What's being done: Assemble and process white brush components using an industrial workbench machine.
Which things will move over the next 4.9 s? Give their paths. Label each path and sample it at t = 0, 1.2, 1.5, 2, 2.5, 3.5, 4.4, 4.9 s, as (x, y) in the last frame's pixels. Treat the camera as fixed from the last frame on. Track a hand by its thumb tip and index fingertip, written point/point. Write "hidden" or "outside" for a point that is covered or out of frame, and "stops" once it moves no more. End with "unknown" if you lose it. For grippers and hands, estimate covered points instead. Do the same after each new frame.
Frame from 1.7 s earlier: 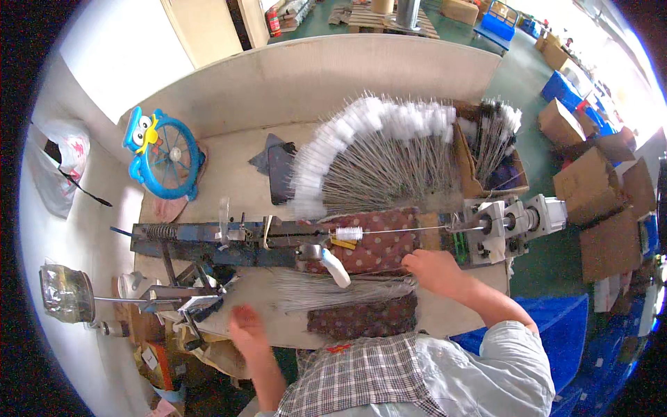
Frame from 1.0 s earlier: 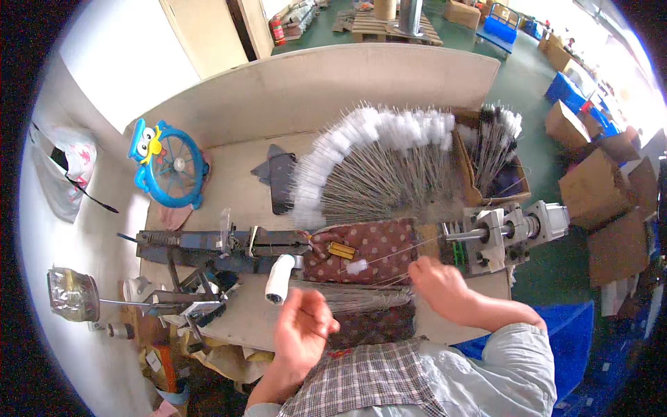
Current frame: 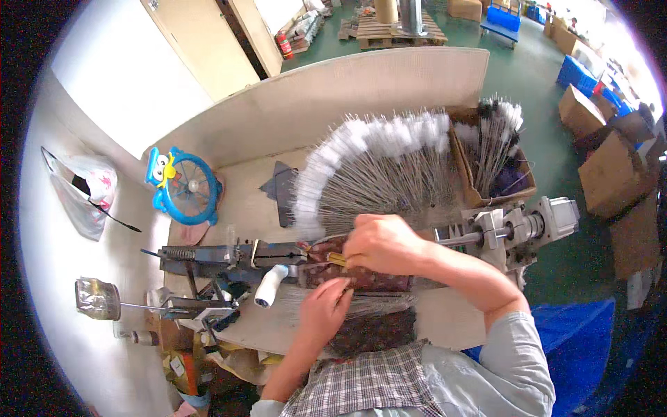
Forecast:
white clamp lever handle: (270, 286) (311, 283) (322, 284) stops
small yellow bristle guide: (337, 260) hidden hidden (349, 278) (362, 245) hidden hidden hidden
wire brush stem: (339, 262) (375, 252) (355, 254) stops
tuft of white bristles: hidden hidden hidden (242, 299) (328, 281) (321, 255) (314, 257) (312, 259)
left hand: (353, 294)/(348, 281) (333, 283)/(327, 286) (284, 291)/(286, 291) (240, 305)/(246, 305) (334, 289)/(337, 290) (324, 259)/(332, 264) (320, 261)/(324, 258) (321, 262)/(322, 261)
right hand: (353, 266)/(354, 257) (340, 273)/(335, 266) (352, 278)/(347, 270) (352, 281)/(353, 271) (369, 249)/(369, 237) (336, 253)/(334, 246) (334, 268)/(325, 254) (334, 267)/(326, 254)

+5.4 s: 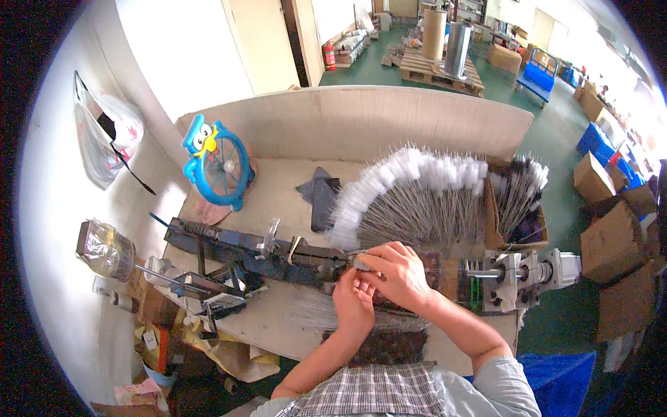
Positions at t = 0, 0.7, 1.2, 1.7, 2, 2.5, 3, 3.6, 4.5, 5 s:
white clamp lever handle: (351, 292) (351, 292) (351, 292) (351, 292) (351, 292) (351, 292) (351, 292) (351, 292) (285, 281) (354, 291)
wire brush stem: (400, 267) (400, 267) (400, 267) (400, 267) (400, 267) (400, 267) (400, 267) (390, 290) hidden hidden
wire brush stem: hidden hidden hidden hidden hidden hidden (401, 315) (432, 205) (407, 267) (432, 266)
tuft of white bristles: (362, 263) (365, 265) (367, 265) (373, 265) (373, 265) (373, 265) (373, 265) (379, 292) hidden hidden
black bristle feeder lever: (211, 319) (211, 319) (211, 319) (211, 319) (193, 317) (210, 320) stops
left hand: (353, 269)/(357, 270) (353, 267)/(361, 264) (329, 273)/(355, 264) (223, 317)/(231, 318) (183, 324)/(192, 322) (309, 304)/(314, 296) (299, 293)/(323, 301) (445, 273)/(445, 266) (284, 282)/(304, 286) (351, 285)/(351, 283)
right hand: (366, 275)/(364, 260) (384, 273)/(383, 259) (394, 281)/(394, 270) (400, 324)/(399, 317) (407, 323)/(407, 315) (418, 320)/(413, 316) (439, 320)/(435, 313) (465, 250)/(461, 245) (347, 266)/(352, 264) (360, 272)/(360, 268)

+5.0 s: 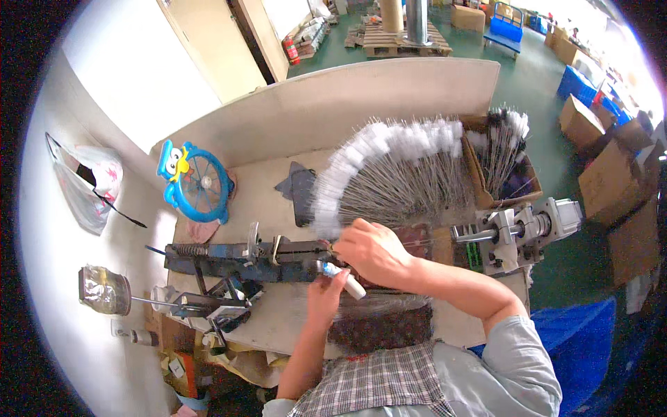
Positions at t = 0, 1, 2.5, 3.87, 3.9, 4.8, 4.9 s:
small yellow bristle guide: (358, 262) (358, 262) (394, 260) hidden hidden hidden hidden
wire brush stem: (412, 243) (382, 250) stops
tuft of white bristles: hidden (256, 298) (374, 248) (339, 255) (339, 255) (350, 252) (351, 251)
left hand: (343, 274)/(344, 272) (246, 303)/(259, 305) (371, 255)/(377, 254) (342, 258)/(340, 254) (340, 259)/(339, 254) (344, 261)/(348, 258) (346, 258)/(346, 255)
right hand: (346, 260)/(345, 256) (348, 230)/(345, 230) (405, 257)/(400, 248) (357, 264)/(348, 250) (356, 265)/(347, 252) (357, 262)/(352, 246) (363, 263)/(357, 249)

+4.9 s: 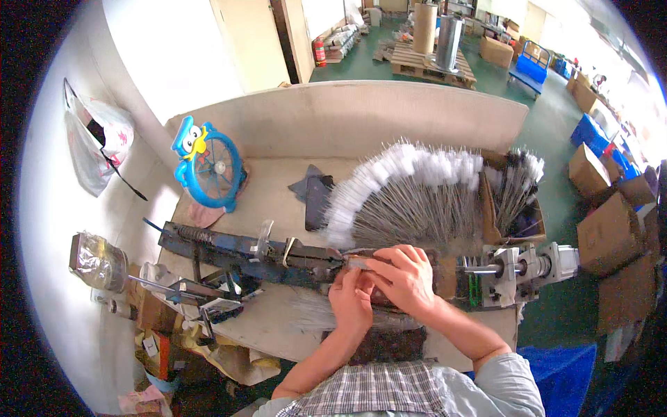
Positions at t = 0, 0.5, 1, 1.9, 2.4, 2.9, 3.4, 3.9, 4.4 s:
white clamp lever handle: (350, 291) (350, 291) (350, 291) (350, 291) (350, 291) (350, 291) (350, 291) (350, 291) (314, 288)
wire brush stem: hidden hidden hidden hidden hidden (395, 311) (424, 211) (414, 269) (407, 265)
black bristle feeder lever: (207, 324) (207, 324) (207, 324) (190, 323) (209, 326) stops
left hand: (355, 270)/(355, 266) (341, 267)/(353, 262) (326, 270)/(355, 263) (181, 329)/(192, 328) (328, 301)/(331, 290) (299, 303)/(324, 313) (445, 275)/(449, 265) (373, 306)/(375, 294) (305, 278)/(328, 286)
right hand: (373, 277)/(370, 262) (376, 277)/(376, 260) (396, 280)/(395, 272) (398, 312)/(396, 308) (422, 311)/(417, 306) (444, 313)/(438, 303) (464, 257)/(460, 249) (401, 279)/(403, 274) (350, 264)/(353, 264)

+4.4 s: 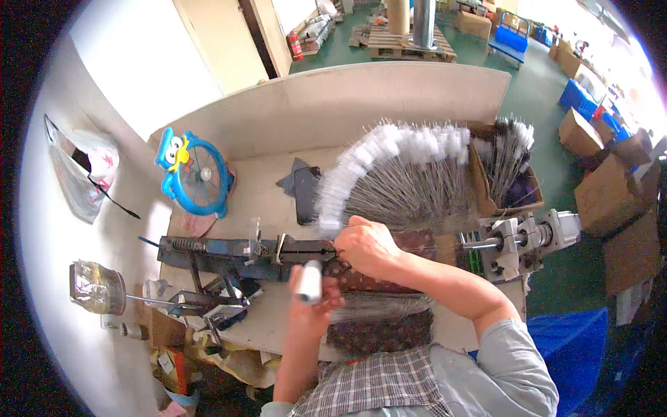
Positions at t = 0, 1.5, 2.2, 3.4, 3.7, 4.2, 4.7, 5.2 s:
white clamp lever handle: (310, 283) (343, 279) stops
small yellow bristle guide: hidden (369, 275) (396, 248) (360, 255) hidden hidden hidden hidden
tuft of white bristles: hidden (255, 294) (386, 245) (347, 253) (349, 250) (344, 253) (350, 253) (352, 251)
left hand: (301, 273)/(325, 277) (248, 302)/(253, 304) (383, 258)/(388, 259) (330, 258)/(348, 254) (343, 258)/(351, 258) (342, 259)/(349, 259) (343, 258)/(349, 260) (352, 257)/(350, 256)
right hand: (345, 253)/(347, 253) (385, 277)/(371, 268) (408, 249)/(402, 241) (354, 260)/(353, 246) (361, 264)/(354, 252) (361, 264)/(354, 250) (356, 262)/(353, 245) (369, 262)/(364, 248)

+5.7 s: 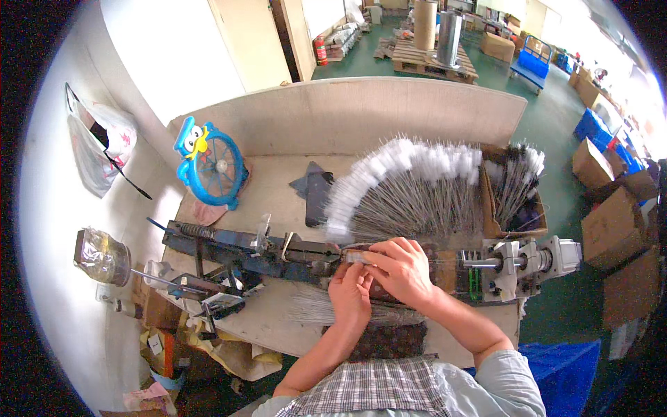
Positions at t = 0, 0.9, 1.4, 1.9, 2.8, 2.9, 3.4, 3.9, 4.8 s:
white clamp lever handle: (356, 279) (356, 279) (356, 279) (353, 287) (293, 278) (293, 278) (293, 278) (348, 287) (342, 287)
small yellow bristle guide: hidden (361, 269) (361, 269) (361, 269) (361, 269) (361, 269) hidden hidden (369, 282)
wire brush stem: (412, 258) (412, 258) (412, 258) (412, 258) (393, 259) (385, 236) (373, 228) hidden hidden
wire brush stem: hidden hidden hidden hidden (422, 203) (417, 233) (407, 263) stops
tuft of white bristles: (355, 256) (365, 259) (365, 259) (365, 259) (370, 261) (349, 234) (341, 225) stops
black bristle feeder lever: (210, 320) (210, 320) (194, 318) (208, 321) stops
left hand: (357, 265)/(355, 261) (337, 285)/(343, 273) (185, 322)/(195, 319) (341, 293)/(344, 287) (439, 254)/(435, 254) (421, 240)/(419, 237) (328, 299)/(332, 297) (345, 283)/(340, 295) (267, 291)/(273, 292)
right hand: (372, 269)/(369, 257) (399, 292)/(395, 282) (419, 309)/(414, 301) (423, 311)/(419, 306) (462, 238)/(461, 233) (455, 248)/(455, 244) (361, 266)/(361, 261) (347, 257)/(353, 258) (374, 290)/(374, 283)

